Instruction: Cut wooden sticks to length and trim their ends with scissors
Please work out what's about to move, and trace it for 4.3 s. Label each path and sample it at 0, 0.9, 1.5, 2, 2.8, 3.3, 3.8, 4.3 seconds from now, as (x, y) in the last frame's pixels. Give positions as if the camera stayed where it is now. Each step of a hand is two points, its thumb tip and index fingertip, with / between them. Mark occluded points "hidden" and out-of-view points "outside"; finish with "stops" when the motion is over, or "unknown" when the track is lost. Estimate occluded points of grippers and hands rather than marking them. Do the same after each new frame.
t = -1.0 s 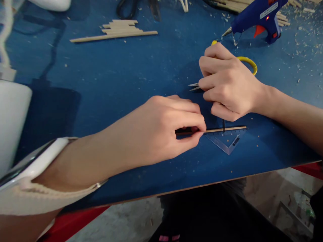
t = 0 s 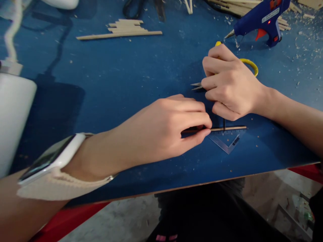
thin wooden stick: (216, 130) (227, 129) stops
yellow utility knife: (218, 45) (220, 48) (222, 49) (230, 40) (228, 40) (229, 39) (226, 40) (226, 44)
left hand: (207, 123)/(207, 133) (211, 125)/(217, 135) stops
right hand: (211, 100)/(218, 103) (209, 99)/(218, 103) (209, 97)/(219, 104) (209, 93)/(220, 99) (213, 95)/(232, 99) (213, 101)/(232, 96) (212, 96)/(230, 100) (211, 99)/(228, 100)

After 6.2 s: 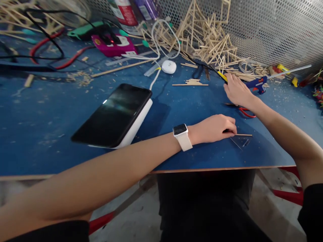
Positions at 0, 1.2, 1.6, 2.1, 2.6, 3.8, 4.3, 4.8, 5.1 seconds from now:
thin wooden stick: (241, 134) (238, 136) (238, 104) (230, 92) (235, 104) stops
red and yellow scissors: (240, 108) (240, 105) (242, 107) (248, 107) (246, 112) (247, 116) stops
left hand: (234, 134)/(235, 138) (230, 130)/(228, 135) (227, 108)/(231, 109) (230, 100)/(227, 100) (233, 111)/(233, 110) (234, 112)/(236, 115) stops
right hand: (226, 85)/(223, 77) (245, 109)/(239, 102) (242, 110)/(240, 105) (239, 114)/(243, 114) (240, 123)/(234, 122) (244, 125)/(234, 124) (243, 126)/(234, 125) (243, 127)/(234, 125) (240, 129)/(235, 126)

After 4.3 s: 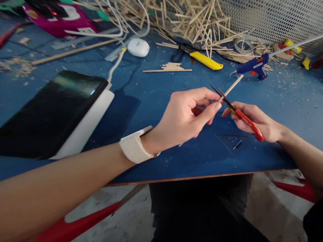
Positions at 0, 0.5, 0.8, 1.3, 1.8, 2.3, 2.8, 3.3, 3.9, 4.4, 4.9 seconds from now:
left hand: (222, 106)/(223, 109) (221, 106)/(222, 109) (220, 106)/(221, 111) (220, 106)/(223, 111) (231, 114)/(224, 107) (236, 116)/(224, 112) (237, 124)/(231, 122) (234, 118)/(230, 116) (219, 104)/(208, 121) (218, 103)/(203, 120) (221, 101)/(214, 117)
right hand: (233, 126)/(224, 121) (232, 126)/(225, 122) (229, 129)/(227, 123) (230, 122)/(223, 123) (228, 118)/(233, 124) (226, 123)/(232, 121) (228, 126)/(240, 122) (227, 125)/(241, 120) (234, 127)/(225, 126) (224, 122)/(229, 126) (223, 121)/(233, 124)

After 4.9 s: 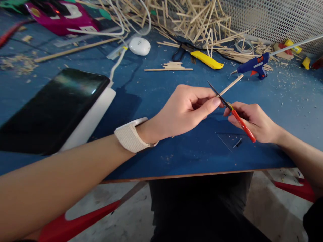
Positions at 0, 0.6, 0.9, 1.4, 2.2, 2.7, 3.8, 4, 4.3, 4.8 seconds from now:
left hand: (221, 100)/(214, 116) (231, 109)/(229, 115) (225, 102)/(221, 117) (222, 102)/(205, 120) (216, 101)/(211, 115) (225, 101)/(218, 113) (222, 100)/(221, 112) (222, 100)/(221, 112) (223, 99)/(221, 110) (233, 105)/(228, 114)
right hand: (223, 119)/(233, 123) (224, 123)/(229, 122) (224, 127)/(224, 122) (223, 121)/(232, 123) (221, 123)/(228, 125) (221, 121)/(233, 122) (223, 122)/(229, 123) (223, 120)/(233, 124) stops

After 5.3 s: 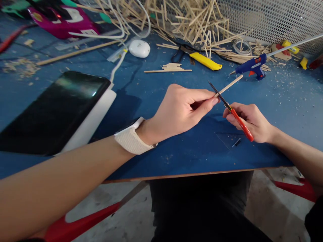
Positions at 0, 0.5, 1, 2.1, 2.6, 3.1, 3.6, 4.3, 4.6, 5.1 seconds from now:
left hand: (214, 100)/(213, 113) (229, 107)/(223, 112) (228, 102)/(218, 118) (220, 100)/(222, 110) (224, 101)/(224, 111) (224, 104)/(217, 119) (217, 101)/(208, 117) (220, 96)/(218, 112) (229, 103)/(224, 114) (229, 105)/(225, 113)

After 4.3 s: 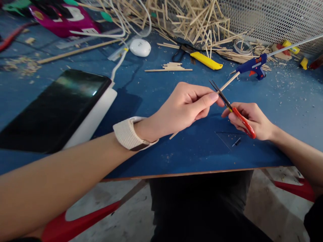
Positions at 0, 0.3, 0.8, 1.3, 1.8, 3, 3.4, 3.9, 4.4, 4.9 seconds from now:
thin wooden stick: (223, 87) (223, 88) (225, 89) (225, 90) (226, 91) (228, 95) (227, 105) (226, 106) (227, 103) (226, 97)
left hand: (220, 95)/(219, 112) (229, 102)/(224, 113) (230, 104)/(226, 112) (229, 98)/(223, 112) (226, 101)/(224, 115) (222, 105)/(223, 116) (222, 111)/(226, 115) (220, 110)/(224, 113) (217, 107)/(221, 110) (217, 102)/(217, 106)
right hand: (224, 118)/(230, 123) (222, 119)/(234, 122) (225, 123)/(227, 123) (227, 124)/(224, 122) (226, 123)/(225, 122) (223, 123)/(240, 119) (230, 118)/(239, 115) (230, 120)/(240, 119) (228, 120)/(240, 117) (223, 123)/(237, 119)

